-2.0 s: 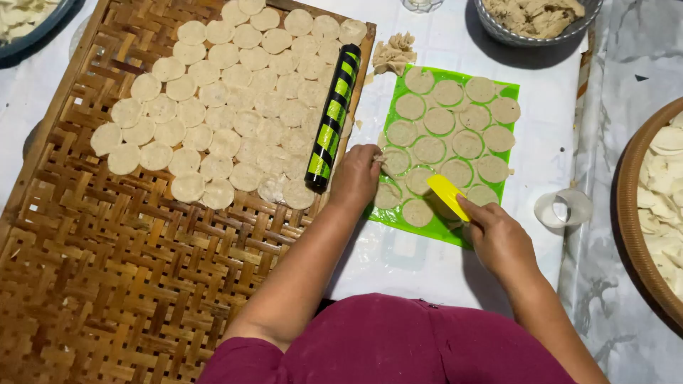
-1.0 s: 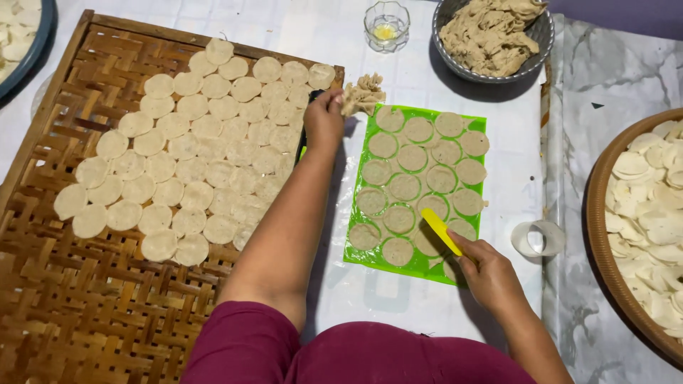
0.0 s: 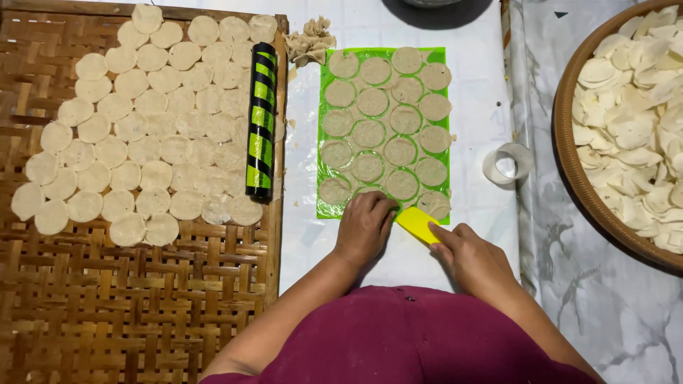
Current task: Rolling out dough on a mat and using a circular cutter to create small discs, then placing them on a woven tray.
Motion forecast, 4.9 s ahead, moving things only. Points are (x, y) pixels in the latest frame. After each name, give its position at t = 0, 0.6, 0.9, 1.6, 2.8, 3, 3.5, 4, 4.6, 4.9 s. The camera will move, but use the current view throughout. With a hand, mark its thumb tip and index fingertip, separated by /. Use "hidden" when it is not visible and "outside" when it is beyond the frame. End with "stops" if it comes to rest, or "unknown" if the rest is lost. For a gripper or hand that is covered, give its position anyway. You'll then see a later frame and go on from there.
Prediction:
yellow plastic spatula: (419, 225) (451, 217) (474, 222) (464, 234) (446, 237) (433, 236) (412, 241) (423, 231) (451, 212) (456, 203)
round dough disc: (433, 205) (433, 205) (433, 205) (433, 205) (333, 209) (264, 235) (199, 232) (178, 243) (180, 250) (180, 250)
small dough scrap: (402, 193) (398, 176) (396, 167) (340, 122) hidden hidden hidden hidden hidden hidden
left hand: (395, 213)/(395, 204) (416, 205)/(411, 203) (405, 170)/(402, 165) (353, 124)/(352, 120) (324, 216)/(325, 210) (252, 243)/(252, 234) (182, 242)/(181, 236) (162, 252)/(163, 248) (182, 252)/(173, 242) (277, 239)/(277, 228)
right hand: (437, 246)/(430, 229) (466, 241)/(462, 221) (487, 249)/(484, 227) (477, 261)/(472, 241) (466, 263)/(463, 243) (453, 260)/(449, 239) (433, 262)/(429, 242) (440, 252)/(440, 231) (457, 235)/(460, 217) (459, 225)/(463, 206)

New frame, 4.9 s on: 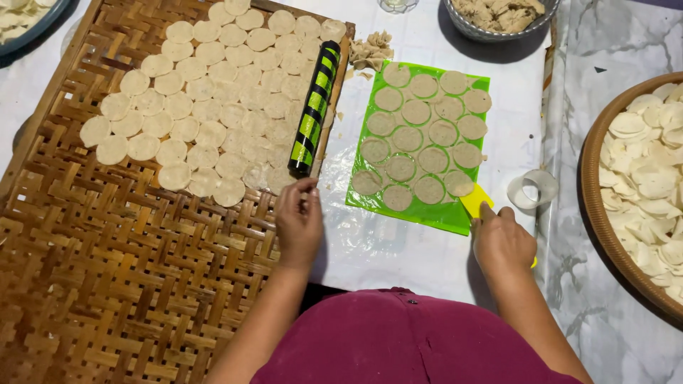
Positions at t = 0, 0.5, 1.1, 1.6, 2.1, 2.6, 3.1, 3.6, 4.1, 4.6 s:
yellow plastic spatula: (478, 203) (446, 198) (393, 203) (399, 202) (403, 200) (409, 198) (464, 184) (470, 179) (461, 175) (377, 197)
round dough disc: (459, 183) (422, 186) (338, 187) (160, 170) (133, 175) (141, 169) (126, 168) stops
round dough disc: (466, 155) (466, 155) (466, 155) (466, 155) (466, 155) (466, 155) (466, 155) (466, 155) (447, 149) (348, 189)
left hand: (314, 193)/(316, 184) (393, 184)/(401, 190) (323, 188)/(323, 181) (142, 173)/(142, 168) (112, 174)/(119, 171) (122, 168)/(123, 165) (112, 166)/(71, 167) (249, 165)/(234, 145) (367, 179)/(373, 173) (343, 187)/(344, 185)
right hand: (478, 222)/(484, 208) (452, 226)/(455, 199) (410, 230)/(407, 205) (415, 226)/(412, 204) (419, 227)/(416, 204) (423, 226)/(421, 202) (468, 209)/(476, 192) (471, 198)/(478, 187) (462, 195)/(471, 173) (392, 219)/(387, 196)

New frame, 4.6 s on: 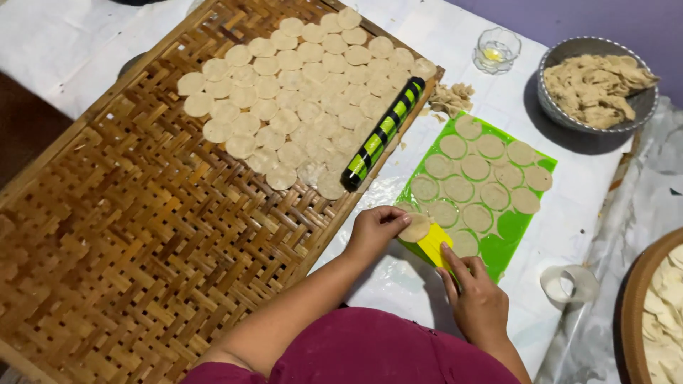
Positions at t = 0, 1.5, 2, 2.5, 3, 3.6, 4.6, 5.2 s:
yellow plastic spatula: (435, 244) (493, 232) (541, 237) (553, 222) (427, 210) (409, 210) (452, 203) (544, 210)
round dough disc: (413, 227) (201, 123) stops
round dough disc: (525, 201) (525, 201) (525, 201) (548, 198) (403, 198) (192, 123) (178, 105) (178, 105)
left hand: (406, 223)/(407, 221) (189, 127)/(172, 109) (300, 162)/(295, 140) (371, 182)/(371, 165) (396, 195)/(396, 189) (188, 126)/(187, 119) (173, 111)/(135, 98) (305, 162)/(294, 136)
right hand: (442, 271)/(446, 247) (493, 259)/(505, 244) (540, 255)/(551, 252) (544, 241)/(559, 232) (431, 235)/(432, 211) (417, 234)/(423, 215) (456, 229)/(464, 212) (543, 225)/(550, 227)

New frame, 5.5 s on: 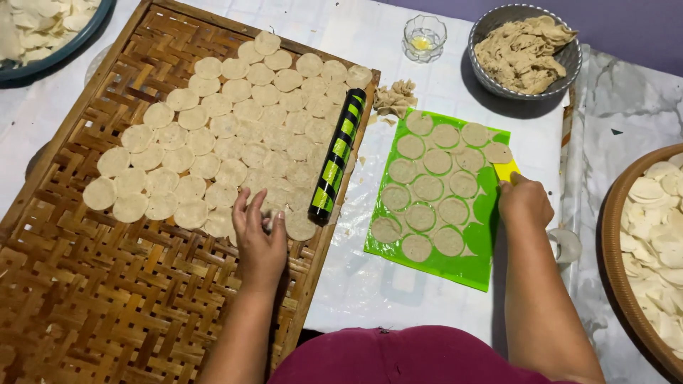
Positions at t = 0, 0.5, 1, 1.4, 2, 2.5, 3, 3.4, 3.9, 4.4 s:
yellow plastic spatula: (507, 171) (421, 200) (359, 216) (381, 209) (394, 199) (484, 178) (493, 157) (483, 150) (420, 159) (395, 173)
round dough disc: (497, 153) (396, 186) (311, 204) (115, 155) (117, 135) (102, 143) stops
round dough disc: (475, 134) (475, 134) (475, 134) (475, 134) (475, 134) (475, 134) (475, 134) (475, 134) (396, 144) (349, 176)
left hand: (279, 216)/(265, 192) (342, 192)/(350, 185) (294, 205)/(294, 196) (102, 157)/(98, 151) (96, 135)/(95, 131) (146, 173)/(157, 157) (217, 200)/(224, 197) (260, 206)/(264, 194) (337, 158)/(348, 156) (354, 170)/(349, 165)
right hand: (504, 185)/(514, 178) (427, 225)/(428, 200) (377, 238)/(373, 215) (395, 232)/(395, 210) (407, 225)/(406, 202) (484, 197)/(497, 183) (497, 176)/(506, 166) (489, 164)/(493, 156) (425, 183)/(427, 158) (389, 199)/(400, 169)

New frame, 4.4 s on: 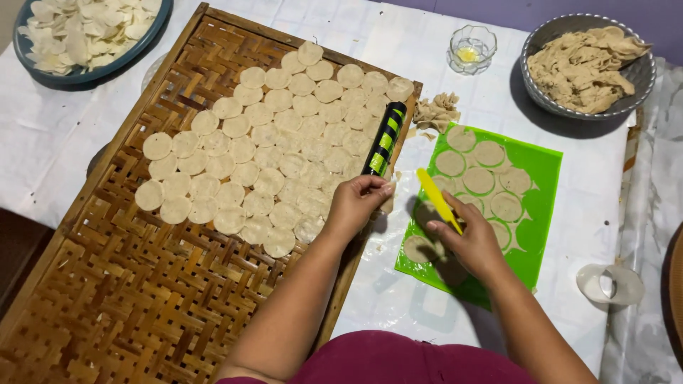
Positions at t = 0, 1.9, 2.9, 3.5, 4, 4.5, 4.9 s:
yellow plastic spatula: (438, 199) (457, 231) (544, 204) (555, 201) (541, 234) (533, 255) (527, 264)
round dough disc: (387, 199) (277, 33) (279, 40) stops
ragged dough trimming: hidden hidden hidden (528, 198) (519, 225) (515, 239) (519, 239)
left hand: (394, 194)/(388, 187) (263, 25)/(262, 22) (379, 212)/(387, 192) (391, 244)/(400, 223) stops
right hand: (428, 227)/(443, 194) (446, 256)/(435, 247) (549, 225)/(558, 211) (556, 224)/(569, 210) (554, 261)/(551, 238) (553, 285)/(544, 263) (537, 286)/(531, 271)

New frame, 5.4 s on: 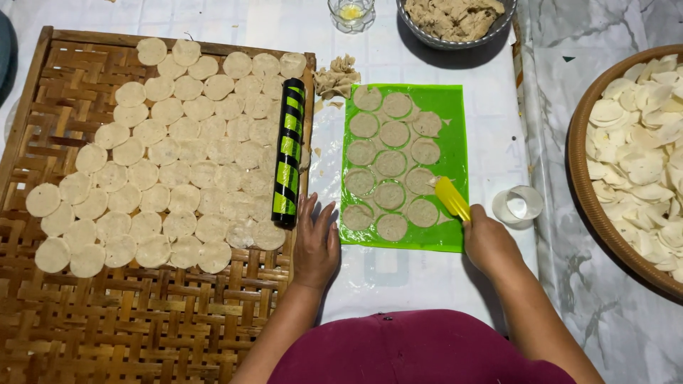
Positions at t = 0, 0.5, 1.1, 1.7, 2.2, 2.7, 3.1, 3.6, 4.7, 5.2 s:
yellow plastic spatula: (452, 199) (472, 197) (469, 206) (457, 170) (469, 134) (466, 156) (466, 184) (451, 202) (368, 178) (392, 186)
round dough disc: (423, 213) (423, 213) (423, 213) (423, 213) (423, 213) (423, 213) (423, 213) (423, 213) (270, 145) (141, 67)
ragged dough trimming: (433, 182) (461, 165) (471, 166) stops
left hand: (334, 224)/(335, 204) (333, 224)/(335, 203) (333, 225)/(335, 204) (333, 226)/(334, 205) (333, 225)/(334, 205) (334, 224)/(335, 204) (333, 224)/(334, 203) (332, 224)/(334, 204) (258, 146)/(260, 136) (128, 63)/(128, 58)
right hand: (468, 225)/(471, 219) (485, 224)/(491, 223) (489, 236)/(488, 231) (477, 190)/(478, 189) (479, 160)/(484, 156) (475, 184)/(478, 177) (476, 206)/(485, 189) (463, 218)/(461, 202) (386, 198)/(380, 170) (405, 208)/(406, 182)

